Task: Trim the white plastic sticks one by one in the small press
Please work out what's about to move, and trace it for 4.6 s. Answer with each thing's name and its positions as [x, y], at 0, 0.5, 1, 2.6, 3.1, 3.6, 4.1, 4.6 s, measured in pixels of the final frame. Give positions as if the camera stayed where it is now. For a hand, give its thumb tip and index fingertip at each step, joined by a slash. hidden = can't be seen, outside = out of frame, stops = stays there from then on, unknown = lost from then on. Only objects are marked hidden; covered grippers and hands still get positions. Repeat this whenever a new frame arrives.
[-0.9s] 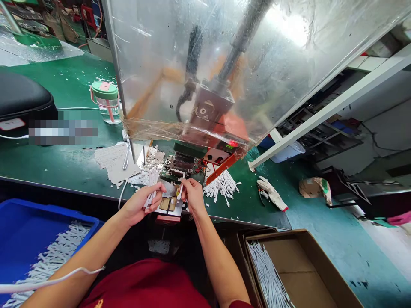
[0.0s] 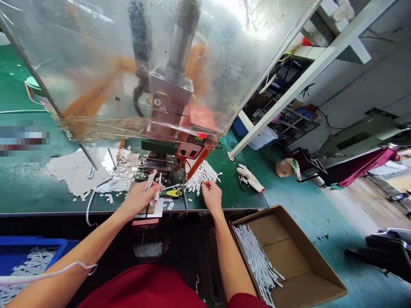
bunch of white plastic sticks: [148, 188] [131, 182] [117, 191] [149, 183] [121, 197] [78, 217] [60, 229] [79, 222]
scraper with yellow-black handle: [164, 193] [164, 193] [164, 193] hidden [156, 190] [168, 191] [190, 186] [165, 175]
white plastic stick: hidden [209, 179] [163, 188] [167, 190] [139, 193] [98, 198] [79, 211] [94, 209]
left hand: [162, 184]/[160, 191] [150, 184]/[143, 196] [133, 188]/[129, 200] [164, 189]/[157, 194] unknown
right hand: [202, 184]/[201, 186] [208, 179]/[207, 182] [162, 182]/[166, 189] [163, 191]/[166, 198] [171, 199]/[174, 191] [173, 203]/[170, 193] [193, 197]/[190, 188] [169, 185]/[165, 177]

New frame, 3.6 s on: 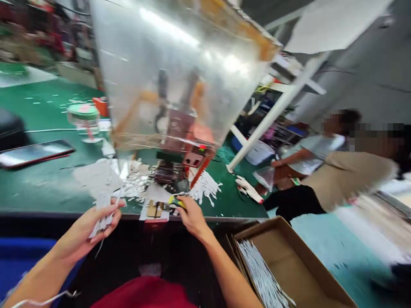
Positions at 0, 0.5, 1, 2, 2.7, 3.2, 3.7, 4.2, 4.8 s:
bunch of white plastic sticks: [102, 212] [86, 223] [99, 219] [95, 223] [115, 214] [119, 211] [113, 206] [112, 206] [111, 208]
scraper with yellow-black handle: [171, 200] [188, 194] [164, 183] [176, 191] [167, 202] stops
white plastic stick: [118, 198] [101, 209] [112, 209] [108, 210] hidden hidden hidden hidden hidden
white plastic stick: hidden hidden hidden hidden hidden hidden [175, 199] [155, 194] [151, 190]
left hand: [111, 207]/[114, 208] [103, 215]/[108, 218] [113, 214]/[119, 218] [112, 214]/[116, 218] [131, 211]/[132, 210] [135, 203]/[123, 219] [128, 199]/[116, 217] stops
right hand: [177, 208]/[175, 199] [195, 201]/[192, 194] [175, 189]/[171, 183] [182, 199]/[182, 190] [199, 197]/[196, 194] [209, 192]/[207, 192] [174, 192]/[177, 200] [155, 188]/[158, 197] [151, 183]/[154, 191]

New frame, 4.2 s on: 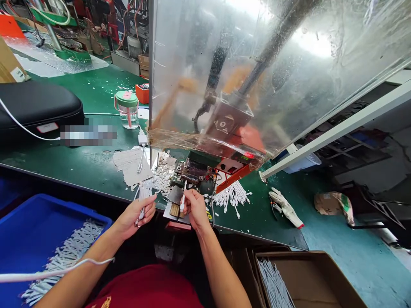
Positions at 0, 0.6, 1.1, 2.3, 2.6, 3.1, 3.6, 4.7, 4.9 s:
bunch of white plastic sticks: [143, 199] [142, 201] [154, 192] [170, 184] [170, 187] [151, 196] [146, 197] [167, 189] [168, 188]
white plastic stick: [184, 196] [180, 190] [180, 191] [179, 186] [179, 187] hidden hidden hidden hidden
white plastic stick: hidden hidden hidden hidden [239, 194] [228, 205] [182, 192] stops
left hand: [157, 195]/[145, 212] [156, 196]/[144, 213] [168, 193]/[171, 196] [184, 186]/[178, 193] [183, 190]/[174, 199] [163, 191]/[166, 192] [158, 192]/[157, 198] [181, 191]/[181, 189] [183, 190]/[182, 191]
right hand: [185, 189]/[186, 199] [181, 183]/[183, 191] [181, 182]/[182, 190] [236, 190]/[236, 191] [243, 189]/[244, 191] [231, 196]/[229, 196] [184, 183]/[185, 192] [194, 191]/[193, 195] [227, 196]/[226, 198]

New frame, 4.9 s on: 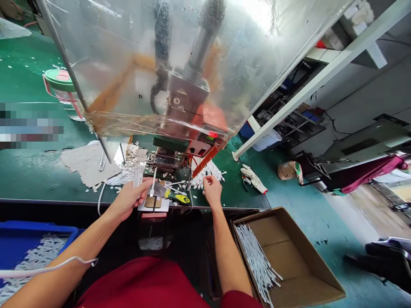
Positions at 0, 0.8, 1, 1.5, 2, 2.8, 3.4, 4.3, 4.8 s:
bunch of white plastic sticks: [137, 181] [134, 186] [126, 187] [117, 192] [116, 193] [142, 181] [140, 184] [122, 193] [130, 190]
white plastic stick: hidden [212, 189] [213, 185] [159, 183] [154, 182] [156, 178] [154, 182] hidden hidden
white plastic stick: hidden hidden hidden hidden hidden hidden [209, 193] [158, 183] [157, 183]
left hand: [154, 180]/[155, 182] [149, 188]/[142, 197] [144, 188]/[140, 195] [130, 186]/[135, 186] [130, 188]/[133, 191] [158, 180]/[158, 182] [155, 183]/[148, 191] [132, 186]/[137, 186] [147, 183]/[143, 197]
right hand: [202, 178]/[201, 180] [211, 183]/[213, 183] [213, 178]/[216, 181] [159, 178]/[162, 186] [154, 175]/[158, 184] [196, 181]/[196, 185] [208, 187]/[211, 190] [157, 177]/[161, 183] [157, 175]/[161, 182]

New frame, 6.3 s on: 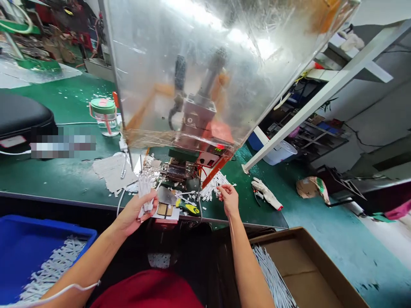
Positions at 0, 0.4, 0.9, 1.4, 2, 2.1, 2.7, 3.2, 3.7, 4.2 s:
bunch of white plastic sticks: [145, 192] [139, 197] [140, 199] [140, 198] [142, 197] [145, 195] [159, 189] [159, 189] [145, 196] [136, 198]
white plastic stick: [219, 190] [221, 191] [200, 199] [171, 190] [170, 190] [170, 189] [171, 188] [170, 187] hidden hidden
white plastic stick: hidden hidden hidden hidden hidden hidden hidden hidden [199, 197] [174, 194]
left hand: [158, 192]/[155, 197] [151, 193]/[153, 193] [149, 191]/[154, 190] [151, 194]/[154, 196] [155, 192]/[146, 207] [159, 191]/[153, 204] [174, 187]/[172, 192] [175, 189]/[166, 197] [158, 191]/[160, 187] [149, 191]/[150, 193]
right hand: [217, 186]/[221, 187] [220, 185]/[219, 187] [203, 189]/[203, 194] [172, 184]/[174, 191] [172, 182]/[174, 189] [171, 182]/[174, 189] [222, 188]/[220, 190] [227, 186]/[226, 186] [199, 192]/[200, 197] [174, 185]/[177, 194]

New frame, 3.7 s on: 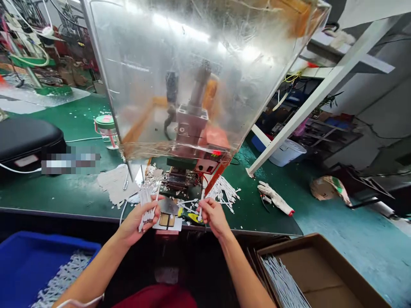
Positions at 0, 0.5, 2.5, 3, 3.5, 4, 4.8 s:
bunch of white plastic sticks: [146, 206] [138, 209] [162, 200] [150, 205] [142, 208] stops
white plastic stick: [201, 205] [176, 203] [173, 197] [160, 196] hidden hidden hidden
white plastic stick: hidden hidden [228, 202] [184, 203] [178, 202] stops
left hand: [159, 201]/[162, 197] [151, 201]/[152, 203] [177, 200]/[171, 208] [162, 202]/[161, 208] [155, 203]/[158, 204] stops
right hand: [201, 200]/[203, 206] [175, 194]/[179, 203] [227, 195]/[226, 197] [184, 200]/[186, 206] [179, 201]/[176, 202] [180, 198]/[183, 205] [178, 190]/[179, 198]

